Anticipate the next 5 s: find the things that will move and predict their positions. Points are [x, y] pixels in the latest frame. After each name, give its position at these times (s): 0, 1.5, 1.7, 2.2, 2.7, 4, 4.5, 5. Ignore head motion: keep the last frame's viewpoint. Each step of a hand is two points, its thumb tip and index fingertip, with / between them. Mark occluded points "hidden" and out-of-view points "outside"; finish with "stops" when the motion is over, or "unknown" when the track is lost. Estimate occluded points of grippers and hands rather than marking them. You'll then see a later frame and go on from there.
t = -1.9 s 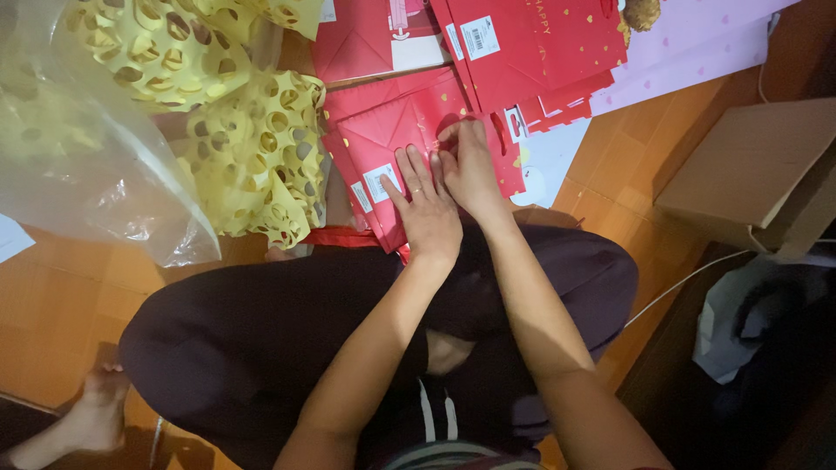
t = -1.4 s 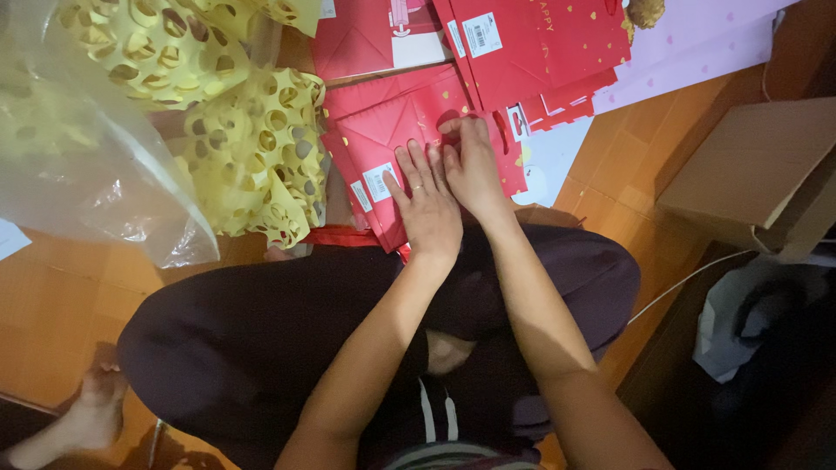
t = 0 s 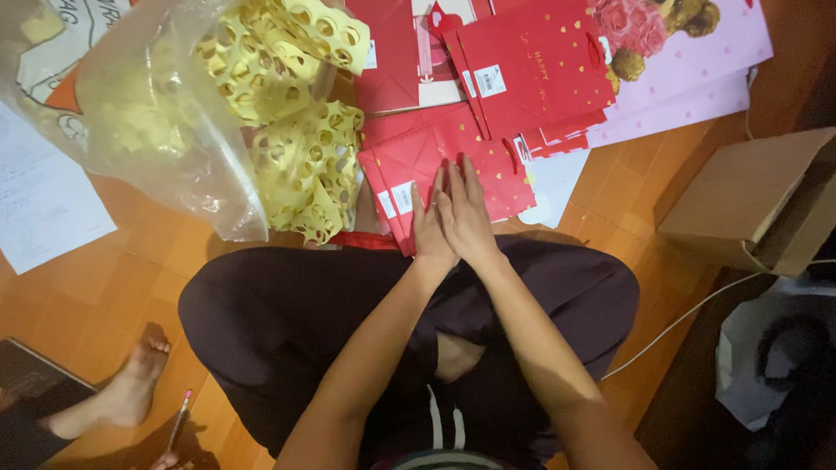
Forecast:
red gift bag with gold hearts: [452, 170] [585, 79] [542, 86] [543, 96] stops
clear plastic bag of yellow scraps: [163, 117] [133, 133] [97, 129] [114, 104] [125, 116] [130, 106] [169, 117] [169, 117]
left hand: [472, 219]/[462, 175] [224, 126]/[215, 117] [199, 96]/[206, 110] [195, 94]/[193, 72] [244, 71]/[244, 56] [323, 111]/[300, 82] [454, 161]/[456, 163] [453, 163]/[454, 157]
right hand: [442, 195]/[454, 164] [572, 154]/[567, 124] [511, 157]/[507, 135] [505, 156]/[499, 134] [361, 190]/[361, 182] [405, 231]/[401, 225] [473, 166]/[468, 157] [469, 168]/[467, 150]

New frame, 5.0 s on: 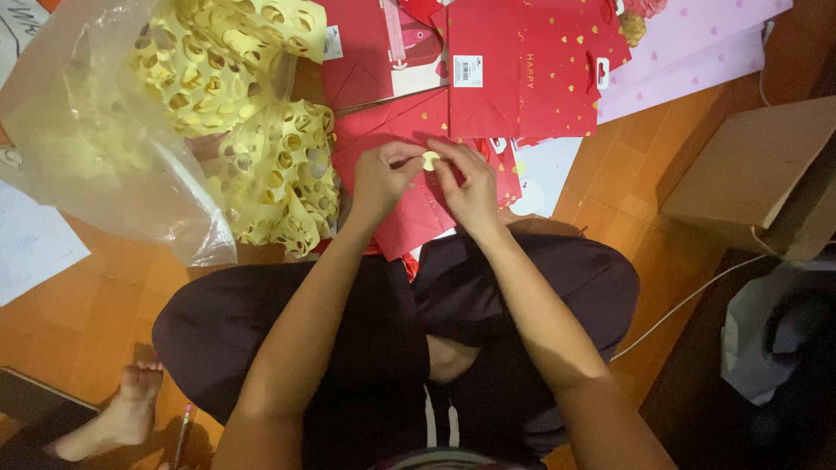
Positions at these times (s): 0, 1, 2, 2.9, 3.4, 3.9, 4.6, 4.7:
red gift bag with gold hearts: [425, 193] [425, 193] [425, 193] [421, 165] [418, 165] [422, 168] [412, 164] [412, 166]
left hand: [422, 158]/[423, 151] [418, 151]/[422, 148] [299, 128]/[287, 112] [367, 135]/[382, 129] [374, 140]/[396, 132] [406, 143]/[394, 129] [365, 160]/[383, 160] [376, 161]/[384, 162]
right hand: [438, 163]/[433, 144] [433, 164]/[427, 149] [435, 159]/[443, 136] [422, 159]/[453, 115] [423, 194]/[435, 138] [431, 186]/[446, 142] [430, 189]/[434, 145] [432, 188]/[436, 144]

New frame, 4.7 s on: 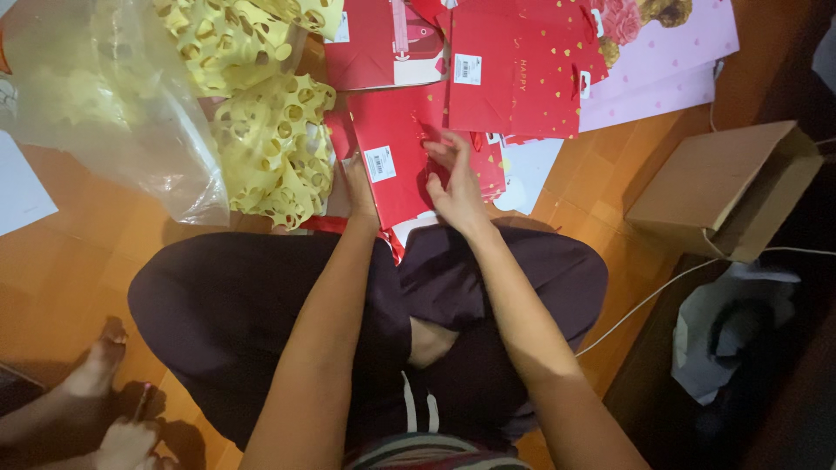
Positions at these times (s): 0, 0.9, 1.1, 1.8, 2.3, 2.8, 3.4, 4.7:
red gift bag with gold hearts: [414, 154] [413, 152] [414, 152] [413, 149] [412, 148] [410, 144] [405, 136] [434, 118]
left hand: [376, 147]/[383, 149] [349, 139]/[348, 142] [348, 139]/[349, 141] [351, 137]/[351, 140] [351, 137]/[351, 140] [313, 132]/[314, 138] [372, 150]/[334, 137] [376, 104]/[331, 68]
right hand: [434, 177]/[443, 133] [441, 145]/[432, 150] [443, 147]/[432, 150] [441, 149]/[430, 151] [438, 153]/[427, 156] [434, 152]/[427, 154] [416, 143]/[430, 152] [414, 138]/[429, 140]

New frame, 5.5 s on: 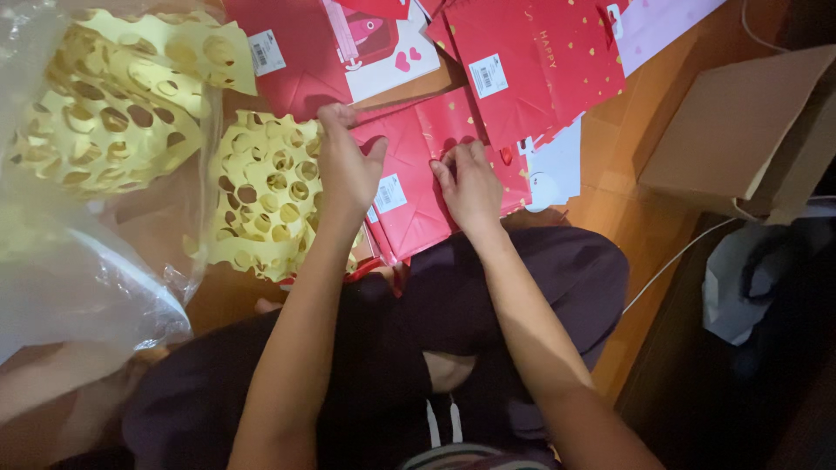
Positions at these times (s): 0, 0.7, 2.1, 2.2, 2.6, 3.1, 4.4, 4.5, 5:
red gift bag with gold hearts: [428, 170] [424, 169] [431, 170] [429, 171] [432, 180] [449, 166] [433, 154] stops
left hand: [383, 140]/[349, 115] [381, 141]/[350, 108] [380, 143]/[351, 105] [383, 144]/[354, 108] [380, 141]/[352, 119] [405, 140]/[388, 101] [432, 151]/[439, 128] [435, 150]/[442, 129] [401, 139]/[404, 97]
right hand: [435, 164]/[450, 166] [435, 165]/[449, 164] [452, 189]/[454, 165] [452, 187]/[451, 163] [463, 184]/[457, 164] [420, 268]/[418, 173] [468, 132]/[464, 119] [468, 131]/[464, 119] [471, 131]/[469, 131]

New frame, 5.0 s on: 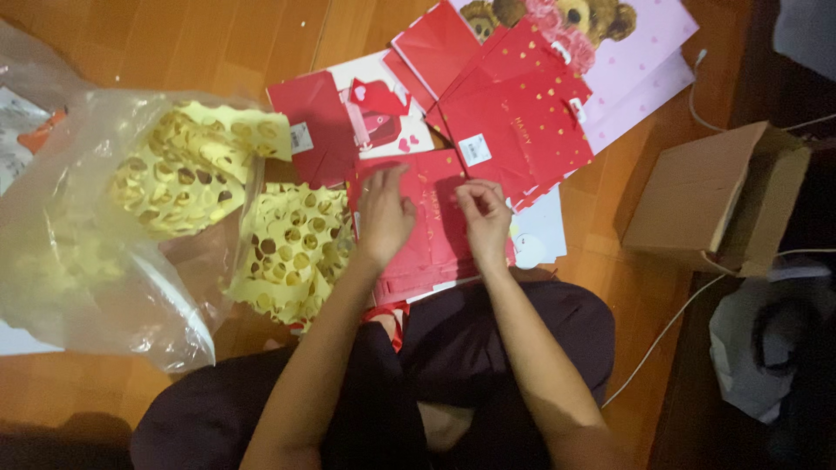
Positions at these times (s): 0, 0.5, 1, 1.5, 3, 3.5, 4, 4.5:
red gift bag with gold hearts: [428, 211] [422, 211] [430, 212] [487, 169] [529, 130] stops
red gift bag with gold hearts: hidden hidden hidden [417, 229] [432, 217] [425, 217] [433, 211] [433, 220]
left hand: [402, 201]/[403, 167] [370, 201]/[359, 169] [388, 180]/[383, 168] [358, 163]/[362, 153] [387, 188]/[396, 185] [399, 218]/[392, 218] [422, 233]/[419, 205] [381, 206]/[413, 210]
right hand: [460, 191]/[458, 191] [446, 197]/[447, 197] [401, 263]/[444, 178] [542, 221]/[625, 197] [467, 200]/[461, 194] [437, 219]/[450, 178] [455, 205]/[463, 175] [459, 235]/[465, 194]

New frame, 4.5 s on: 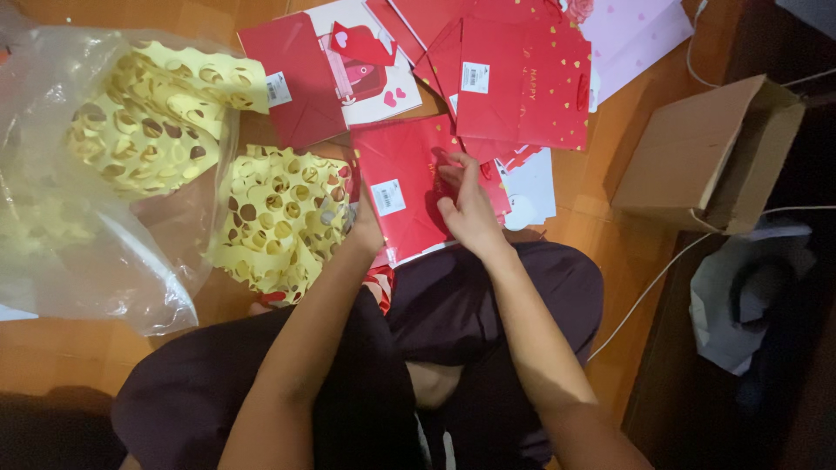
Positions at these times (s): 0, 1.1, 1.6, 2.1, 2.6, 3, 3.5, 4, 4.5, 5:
left hand: [366, 170]/[399, 175] [388, 148]/[420, 140] [410, 178]/[415, 160] [400, 179]/[390, 153] [390, 179]/[390, 171] [388, 174]/[392, 172] [382, 169]/[394, 170] [356, 163]/[359, 150] [337, 150]/[337, 147] [335, 149]/[335, 146]
right hand: [447, 200]/[454, 156] [454, 196]/[464, 151] [456, 195]/[464, 150] [456, 199]/[457, 158] [450, 195]/[442, 178] [450, 192]/[438, 181] [445, 192]/[436, 180] stops

